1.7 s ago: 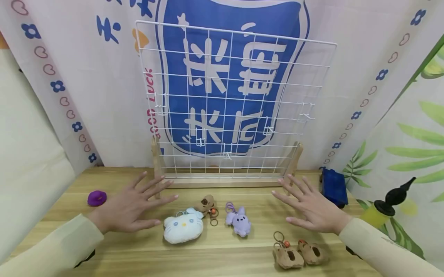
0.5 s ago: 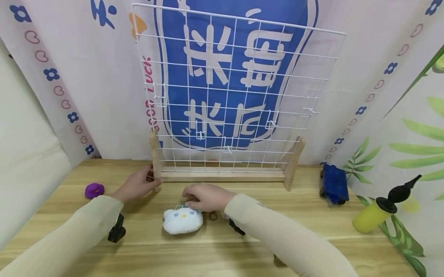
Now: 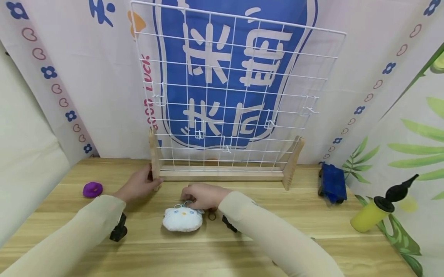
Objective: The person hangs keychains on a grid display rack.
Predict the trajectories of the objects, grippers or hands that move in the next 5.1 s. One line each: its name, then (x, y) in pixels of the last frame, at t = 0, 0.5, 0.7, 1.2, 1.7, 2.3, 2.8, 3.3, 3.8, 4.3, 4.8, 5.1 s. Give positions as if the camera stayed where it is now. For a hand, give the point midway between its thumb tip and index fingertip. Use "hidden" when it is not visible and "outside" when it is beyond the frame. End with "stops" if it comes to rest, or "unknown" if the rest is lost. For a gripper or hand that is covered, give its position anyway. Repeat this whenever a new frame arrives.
white cat plush keychain: (182, 219) (184, 220) (183, 221) (182, 222) (183, 222) (179, 227) (168, 203) (164, 191) (155, 220) (155, 220) (160, 210) (160, 209)
right hand: (179, 203) (182, 204) (183, 204) (182, 204) (178, 200) (174, 193) (163, 178) (160, 148) (159, 177) (132, 227) (131, 241) (133, 240)

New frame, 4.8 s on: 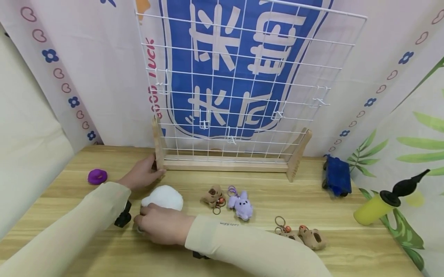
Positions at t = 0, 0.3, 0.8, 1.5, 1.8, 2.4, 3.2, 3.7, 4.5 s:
white cat plush keychain: (164, 200) (164, 199) (163, 198) (158, 199) (169, 199) (165, 162) (162, 122) (164, 125) (166, 120)
right hand: (135, 229) (137, 228) (141, 229) (144, 201) (151, 172) (152, 132) (156, 86) (157, 92) (166, 102)

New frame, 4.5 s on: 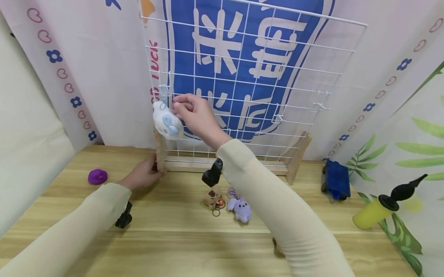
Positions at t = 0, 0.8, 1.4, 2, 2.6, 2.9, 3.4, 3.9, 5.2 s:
brown capybara plush keychain: (214, 200) (214, 200) (214, 200) (210, 201) (207, 204) (206, 204) (209, 212) (213, 203) (198, 146)
right hand: (168, 103) (201, 159) (218, 196) (212, 204) (212, 207) (212, 203) (212, 197) (214, 185) (202, 131)

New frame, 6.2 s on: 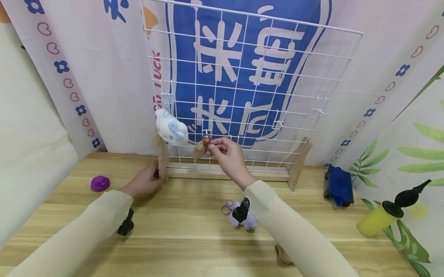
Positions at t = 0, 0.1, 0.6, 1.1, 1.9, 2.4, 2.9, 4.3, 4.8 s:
purple bunny plush keychain: (243, 218) (243, 218) (243, 218) (245, 223) (231, 235) (229, 231) (228, 225) (232, 170) (228, 170)
right hand: (204, 146) (205, 148) (211, 177) (220, 207) (224, 214) (224, 208) (226, 200) (237, 153) (233, 153)

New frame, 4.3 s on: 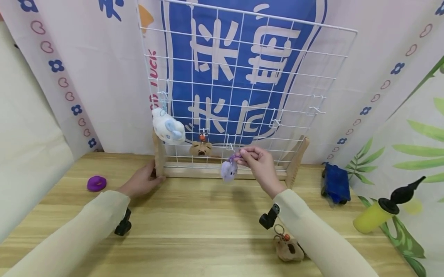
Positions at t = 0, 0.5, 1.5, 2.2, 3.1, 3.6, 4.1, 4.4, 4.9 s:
brown capybara plush keychain: (289, 249) (289, 249) (289, 249) (289, 249) (291, 253) (292, 255) (291, 254) (290, 254) (278, 235)
right hand: (234, 152) (230, 152) (249, 170) (268, 219) (273, 229) (274, 231) (272, 231) (272, 225) (272, 208)

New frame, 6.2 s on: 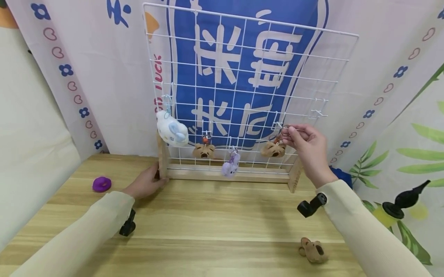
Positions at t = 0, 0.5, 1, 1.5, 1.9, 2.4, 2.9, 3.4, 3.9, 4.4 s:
brown capybara plush keychain: (314, 251) (314, 251) (314, 251) (314, 251) (314, 251) (314, 251) (315, 254) (320, 260) (314, 261) (314, 259)
right hand: (281, 128) (276, 130) (278, 133) (283, 141) (285, 174) (295, 221) (299, 239) (299, 245) (293, 248) (293, 240)

